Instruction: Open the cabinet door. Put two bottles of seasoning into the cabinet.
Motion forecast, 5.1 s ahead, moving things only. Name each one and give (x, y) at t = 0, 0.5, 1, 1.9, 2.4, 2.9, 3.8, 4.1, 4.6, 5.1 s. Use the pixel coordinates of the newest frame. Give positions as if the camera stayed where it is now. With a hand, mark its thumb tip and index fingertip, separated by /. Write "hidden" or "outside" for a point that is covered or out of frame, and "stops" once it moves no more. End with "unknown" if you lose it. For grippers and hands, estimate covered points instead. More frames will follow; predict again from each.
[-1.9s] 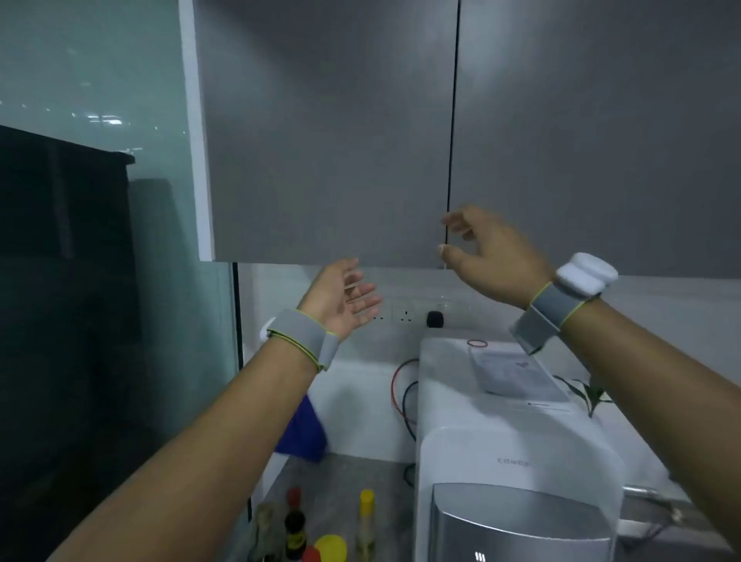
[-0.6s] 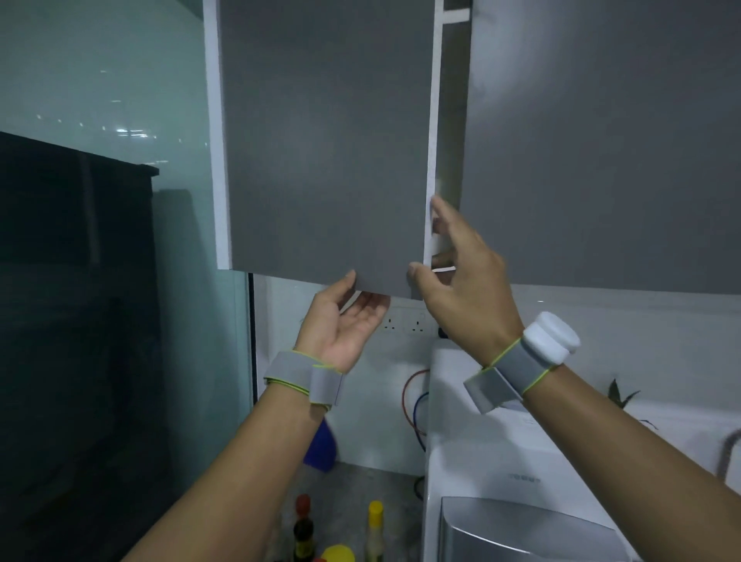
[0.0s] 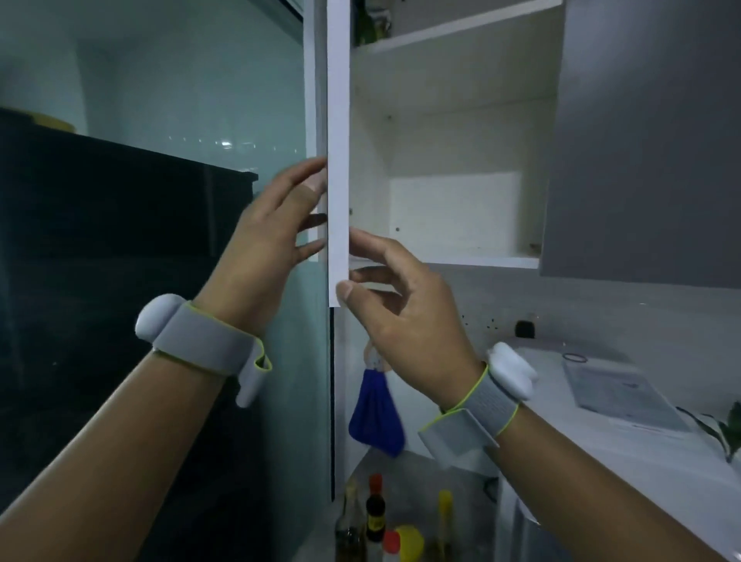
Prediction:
grey cabinet door with white inside: (333, 145) (261, 136) (227, 134) (246, 258) stops
tall dark sauce bottle with gold cap: (350, 531) (350, 531) (350, 531) (350, 531) (350, 531) (350, 531) (347, 515) (350, 475) (365, 386) (384, 282)
yellow-labelled clear bottle with red cap: (391, 550) (391, 550) (391, 550) (391, 550) (391, 550) (391, 550) (380, 531) (389, 485) (410, 401) (441, 299)
left hand: (314, 182)/(333, 165) (194, 178)/(212, 153) (105, 200)/(126, 169) (91, 335)/(100, 324) (266, 451)/(274, 444) (334, 543)/(323, 525) (360, 553)/(349, 527) (364, 512)/(350, 484) (384, 407)/(368, 387) (404, 287)/(374, 272)
right hand: (349, 284)/(348, 232) (233, 319)/(239, 258) (179, 339)/(168, 268) (241, 413)/(235, 363) (365, 501)/(361, 475) outside outside/(401, 560) (386, 526)/(409, 500) (398, 417)/(417, 403) (424, 309)/(437, 298)

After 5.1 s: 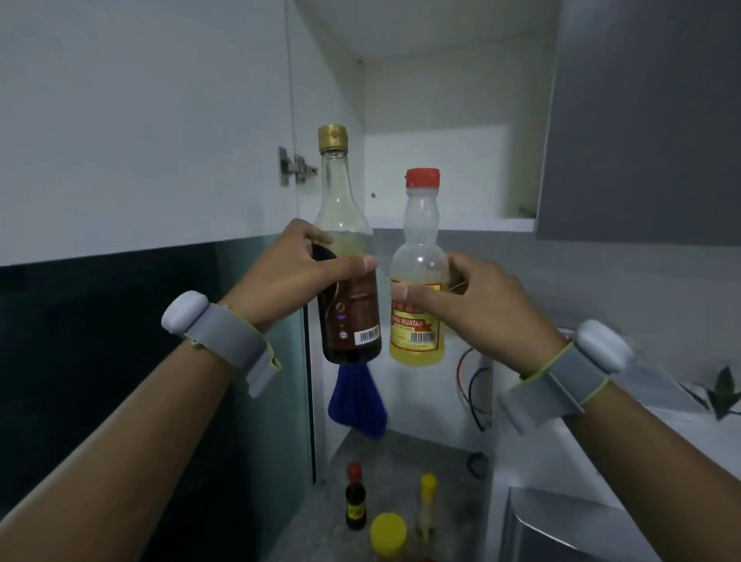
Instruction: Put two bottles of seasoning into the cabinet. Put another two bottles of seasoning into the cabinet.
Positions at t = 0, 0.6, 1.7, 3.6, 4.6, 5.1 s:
tall dark sauce bottle with gold cap: (344, 253) (363, 135) (370, 164) (370, 167) (365, 190) (365, 190)
yellow-labelled clear bottle with red cap: (418, 272) (427, 155) (399, 173) (395, 181) stops
left hand: (373, 259)/(337, 241) (389, 131)/(359, 130) (388, 170)/(367, 164) (383, 170)/(360, 178) (372, 324)/(374, 313) (356, 440)/(357, 427)
right hand: (397, 285)/(414, 271) (410, 154)/(430, 155) (391, 184)/(403, 184) (412, 180)/(421, 178) (386, 351)/(395, 330) (399, 488)/(416, 468)

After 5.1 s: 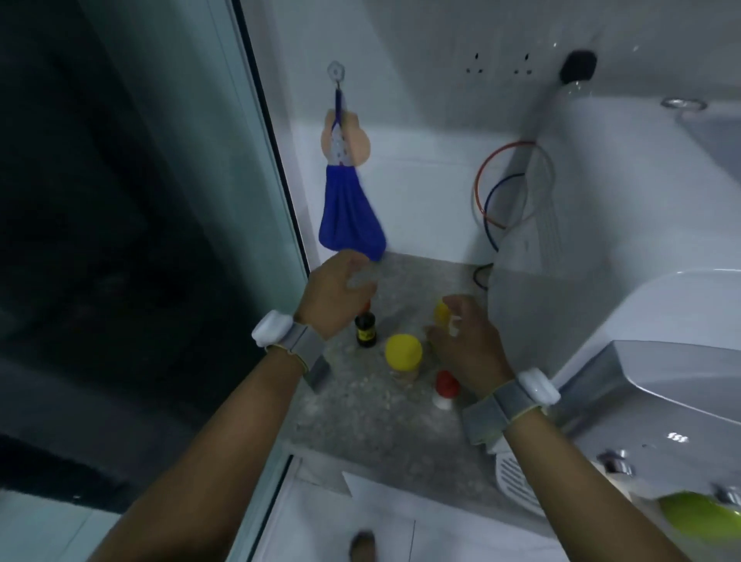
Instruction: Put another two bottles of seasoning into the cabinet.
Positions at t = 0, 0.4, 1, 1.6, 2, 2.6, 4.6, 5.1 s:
small dark sauce bottle with red cap: (366, 327) (366, 327) (362, 317) (355, 290) (352, 232) outside hidden hidden
slim pepper bottle with yellow cap: (441, 315) (441, 315) (442, 320) (438, 287) (434, 241) outside hidden outside
left hand: (370, 281)/(367, 264) (370, 324)/(348, 303) (373, 329)/(363, 315) (367, 304)/(355, 286) (371, 251)/(360, 231) outside unknown
right hand: (427, 326)/(443, 302) (423, 328)/(442, 325) (430, 327)/(443, 326) (429, 295)/(439, 291) (424, 246)/(437, 242) outside unknown

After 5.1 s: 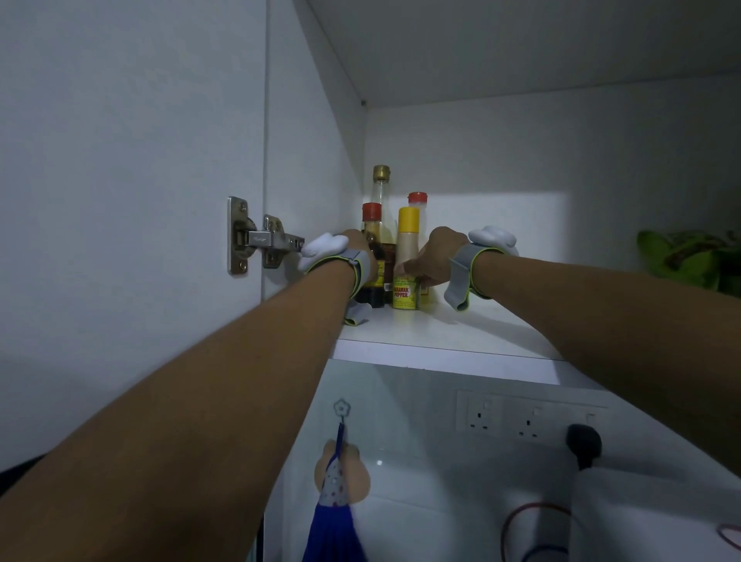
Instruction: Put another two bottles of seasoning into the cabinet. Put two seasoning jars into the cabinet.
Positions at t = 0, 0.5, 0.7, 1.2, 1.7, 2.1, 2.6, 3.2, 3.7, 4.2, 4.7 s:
right hand: (394, 270)/(426, 274) (407, 257)/(439, 266) (443, 253)/(448, 244) (566, 414)/(549, 375) outside outside outside outside outside outside outside

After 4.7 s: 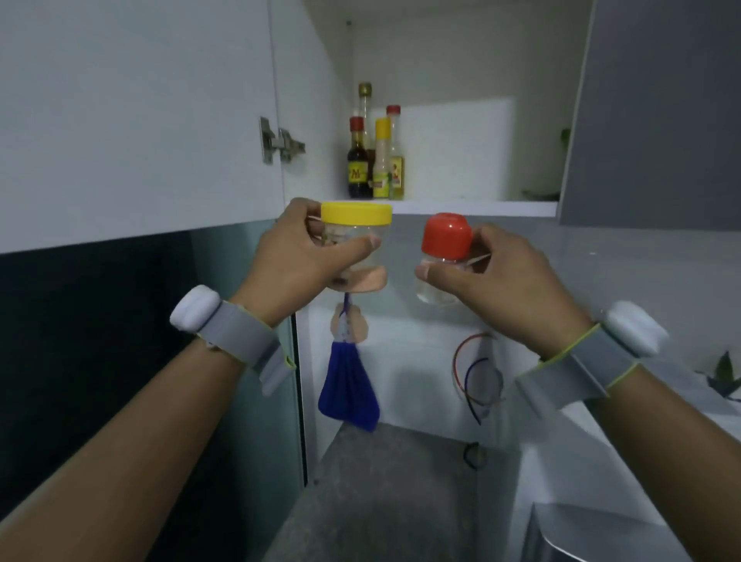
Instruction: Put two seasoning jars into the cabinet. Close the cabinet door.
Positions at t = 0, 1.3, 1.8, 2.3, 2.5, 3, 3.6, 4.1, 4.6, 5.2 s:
grey cabinet door with white inside: (137, 116) (137, 116) (137, 116) (137, 116) (137, 116) (137, 116) (137, 116) outside outside outside
clear jar with yellow lid: (355, 246) hidden hidden (351, 170) (344, 169) (344, 169) (344, 169) (344, 169) hidden hidden
small salt jar with red lid: (443, 258) (385, 172) (373, 173) (373, 174) (373, 174) (373, 174) (373, 174) (373, 174) hidden hidden
right hand: (419, 266)/(444, 250) (373, 184)/(394, 184) (366, 188)/(384, 185) (382, 172)/(401, 165) (393, 154)/(400, 142) (345, 102)/(337, 64) outside outside outside (584, 63)/outside

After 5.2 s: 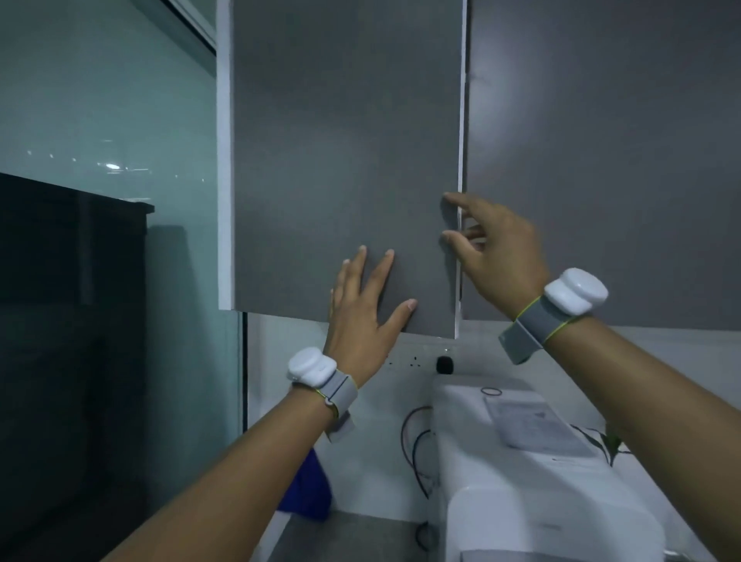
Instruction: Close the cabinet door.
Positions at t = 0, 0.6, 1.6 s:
grey cabinet door with white inside: (347, 162) (349, 176) (352, 181)
left hand: (410, 298)/(390, 250) (407, 310)/(394, 268) (391, 325)/(386, 289)
right hand: (447, 237)/(448, 197) (455, 254)/(462, 214) (454, 275)/(465, 236)

